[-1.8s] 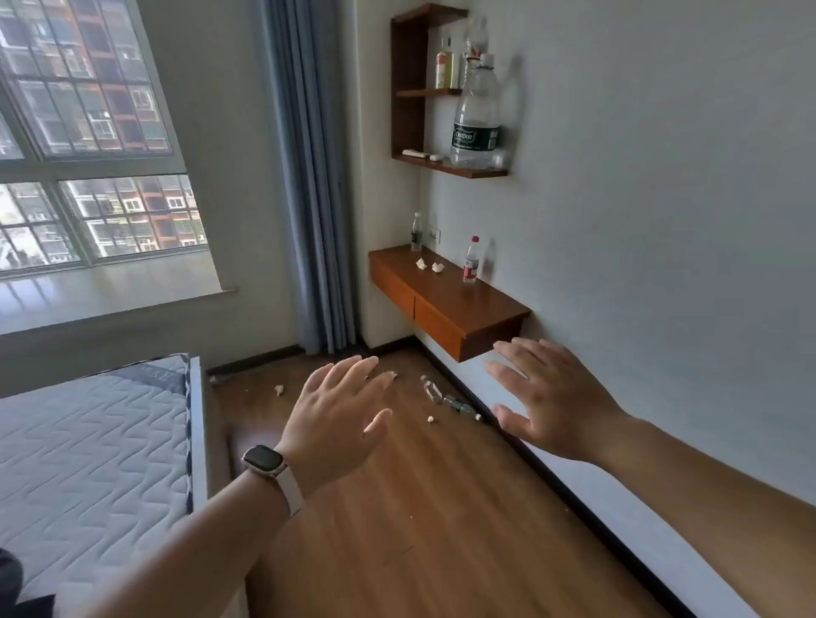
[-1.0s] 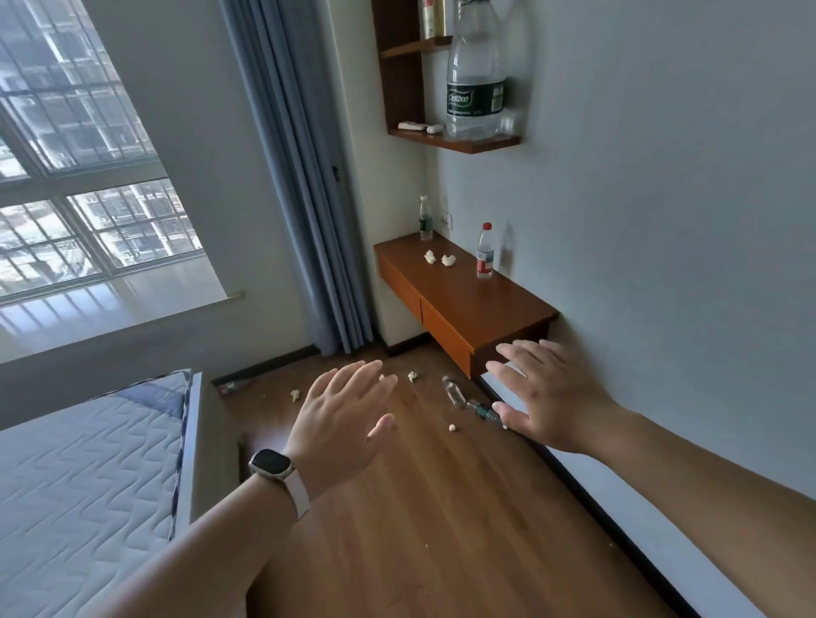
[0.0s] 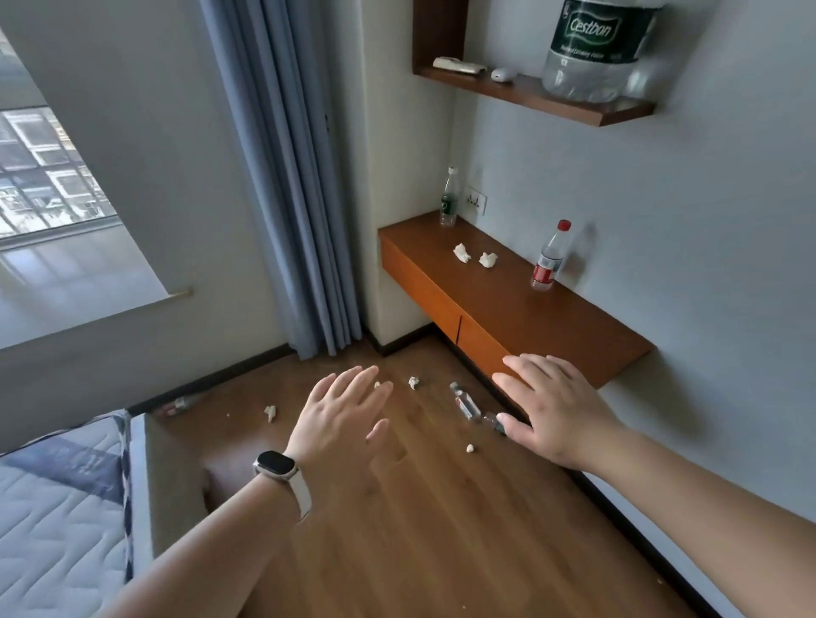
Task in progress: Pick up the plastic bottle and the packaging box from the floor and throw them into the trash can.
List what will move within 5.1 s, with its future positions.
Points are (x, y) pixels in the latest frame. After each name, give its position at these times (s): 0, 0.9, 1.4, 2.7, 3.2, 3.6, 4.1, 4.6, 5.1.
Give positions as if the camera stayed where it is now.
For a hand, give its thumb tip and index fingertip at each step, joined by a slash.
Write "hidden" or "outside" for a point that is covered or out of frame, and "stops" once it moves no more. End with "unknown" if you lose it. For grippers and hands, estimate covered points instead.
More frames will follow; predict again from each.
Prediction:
clear square bottle with red and pale green label: (467, 404) (467, 404) (467, 404) (469, 405) (460, 409) (439, 393) (400, 368) (369, 307) (405, 250)
clear water bottle with dark green label: (495, 423) hidden hidden (500, 424) (494, 437) (469, 415) (430, 392) (409, 333) (458, 270)
left hand: (380, 430)/(382, 392) (402, 293)/(403, 284) (396, 327)/(403, 319) (463, 408)/(471, 396) (455, 412)/(457, 399) (435, 402)/(433, 388) (400, 374)/(395, 369) (371, 314)/(363, 310) (401, 263)/(396, 248)
right hand: (506, 411)/(505, 382) (461, 286)/(461, 278) (426, 334)/(429, 328) (489, 425)/(499, 412) (483, 439)/(490, 427) (458, 416)/(464, 405) (420, 390)/(428, 378) (400, 326)/(406, 314) (444, 262)/(456, 246)

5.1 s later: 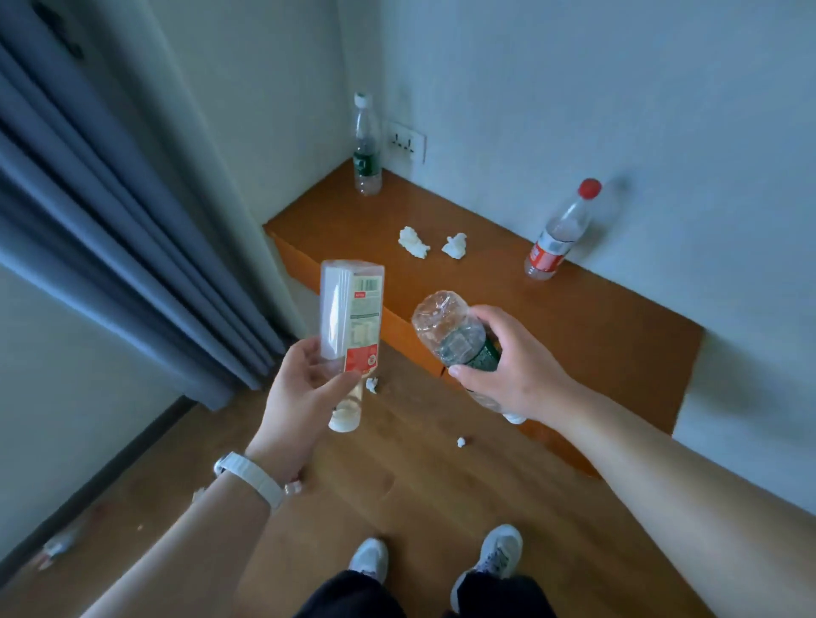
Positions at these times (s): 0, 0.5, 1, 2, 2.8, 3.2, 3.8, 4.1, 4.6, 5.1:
clear square bottle with red and pale green label: (349, 331) (547, 332) outside hidden hidden hidden hidden hidden hidden hidden
clear water bottle with dark green label: (464, 347) (738, 497) outside hidden hidden hidden hidden hidden hidden hidden
left hand: (356, 373)/(334, 340) (542, 391)/(531, 322) outside unknown
right hand: (451, 366)/(458, 317) (691, 513)/(758, 441) outside unknown

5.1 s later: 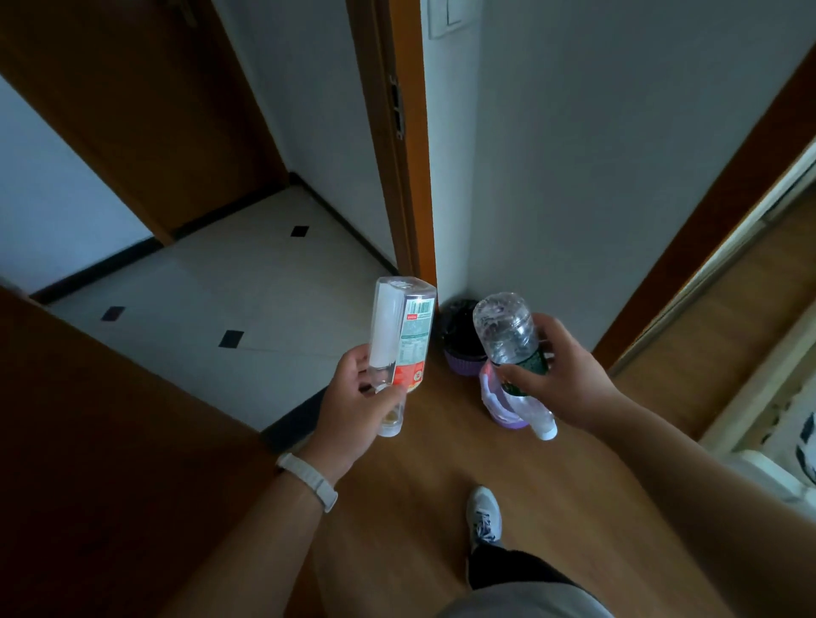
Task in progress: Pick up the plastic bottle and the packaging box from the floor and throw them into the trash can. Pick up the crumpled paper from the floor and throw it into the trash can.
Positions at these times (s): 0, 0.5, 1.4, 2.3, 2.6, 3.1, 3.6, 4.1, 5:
clear square bottle with red and pale green label: (400, 344) (442, 247) (439, 231) (465, 307) (468, 322) (468, 300) (468, 300) hidden hidden
clear water bottle with dark green label: (514, 353) (531, 262) (487, 241) (484, 312) (480, 327) (481, 316) (481, 316) hidden hidden
left hand: (406, 385)/(386, 347) (443, 279)/(430, 252) (436, 243)/(433, 232) (462, 323)/(457, 312) (462, 336)/(459, 327) (454, 304)/(459, 296) (456, 248)/(466, 241) (506, 220)/(524, 218) outside
right hand: (500, 370)/(517, 324) (519, 271)/(535, 243) (474, 240)/(500, 235) (476, 311)/(493, 310) (472, 329)/(489, 326) (473, 305)/(484, 304) (473, 247)/(488, 252) (524, 239)/(546, 239) outside

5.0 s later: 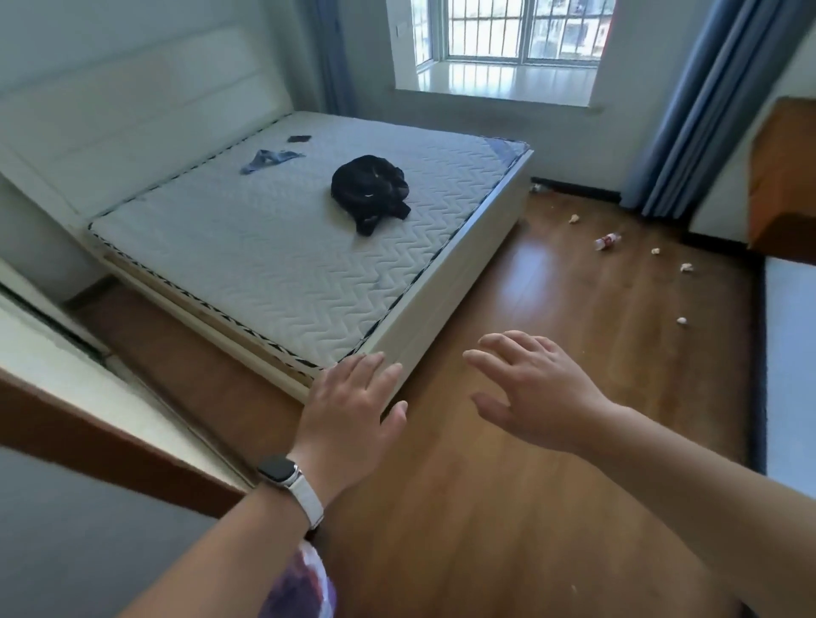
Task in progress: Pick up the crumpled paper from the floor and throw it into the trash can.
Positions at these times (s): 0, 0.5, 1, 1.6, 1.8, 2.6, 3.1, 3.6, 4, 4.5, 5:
left hand: (400, 404)/(393, 371) (448, 278)/(450, 258) (453, 205)/(462, 191) (540, 152)/(547, 140) (567, 145)/(576, 127) (604, 92)/(612, 85) (635, 93)/(647, 83) (698, 96)/(709, 92) (711, 119)/(723, 115) (694, 186)/(704, 185) (677, 261)/(685, 261)
right hand: (475, 395)/(472, 359) (517, 290)/(526, 273) (511, 212)/(529, 205) (590, 152)/(599, 153) (617, 142)/(626, 143) (646, 96)/(658, 101) (672, 93)/(685, 98) (738, 105)/(747, 113) (749, 119)/(759, 128) (706, 187)/(714, 196) (677, 277)/(687, 284)

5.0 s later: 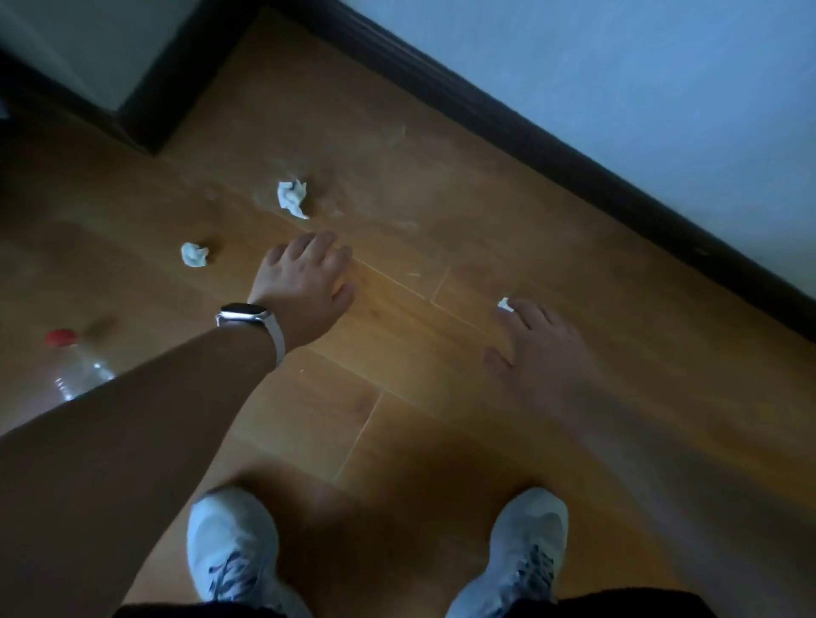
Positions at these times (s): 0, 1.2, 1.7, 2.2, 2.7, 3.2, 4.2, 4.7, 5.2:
larger crumpled white paper: (292, 196) (300, 219) (249, 253) hidden hidden hidden hidden hidden hidden
small crumpled white paper: (505, 305) (433, 308) (397, 304) hidden hidden hidden hidden hidden hidden
left hand: (353, 282)/(345, 247) (307, 228)/(305, 209) (261, 268)/(257, 245) unknown
right hand: (485, 347)/(494, 312) (423, 314)/(425, 308) (383, 314)/(384, 300) unknown

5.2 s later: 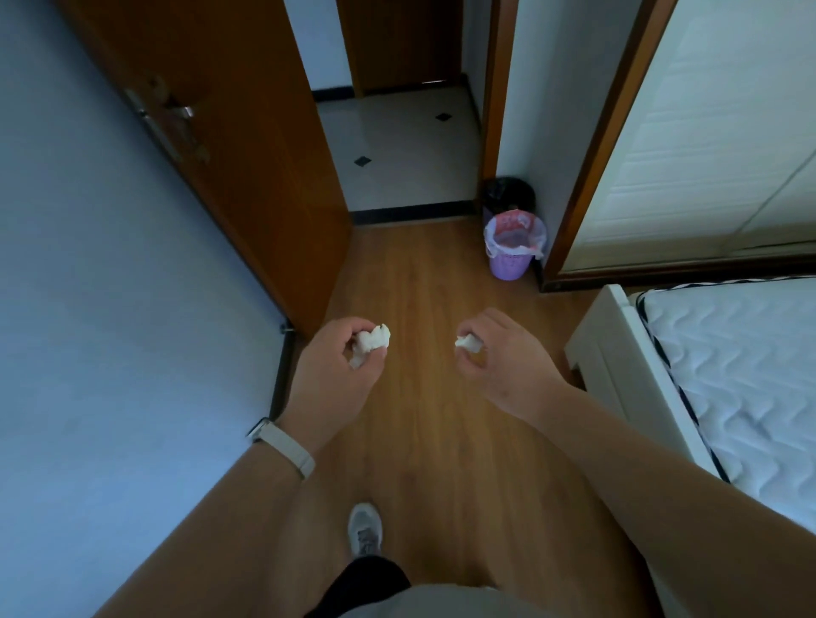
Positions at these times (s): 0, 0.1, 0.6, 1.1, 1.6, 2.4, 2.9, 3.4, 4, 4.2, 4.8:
larger crumpled white paper: (371, 339) (364, 306) (317, 178) (339, 134) (439, 68) (496, 54) (508, 92) (509, 189) (504, 224) (514, 222) (514, 222)
small crumpled white paper: (468, 343) (459, 321) (413, 208) (424, 169) (497, 105) (527, 89) (531, 107) (527, 204) (513, 229) (511, 205) (511, 205)
left hand: (387, 348)/(378, 328) (379, 318)/(371, 298) (329, 190)/(329, 176) (349, 146)/(349, 134) (443, 80)/(445, 70) (496, 59)/(501, 53) (508, 94)/(512, 92) (509, 192)/(510, 191) (498, 224)/(502, 222) (497, 208)/(502, 209) (511, 123)/(523, 123)
right hand: (458, 352)/(457, 337) (445, 325)/(446, 312) (387, 202)/(390, 190) (407, 161)/(408, 153) (484, 89)/(486, 82) (520, 82)/(525, 78) (526, 107)/(532, 104) (524, 205)/(528, 204) (513, 238)/(518, 239) (516, 223)/(522, 225) (521, 134)/(534, 140)

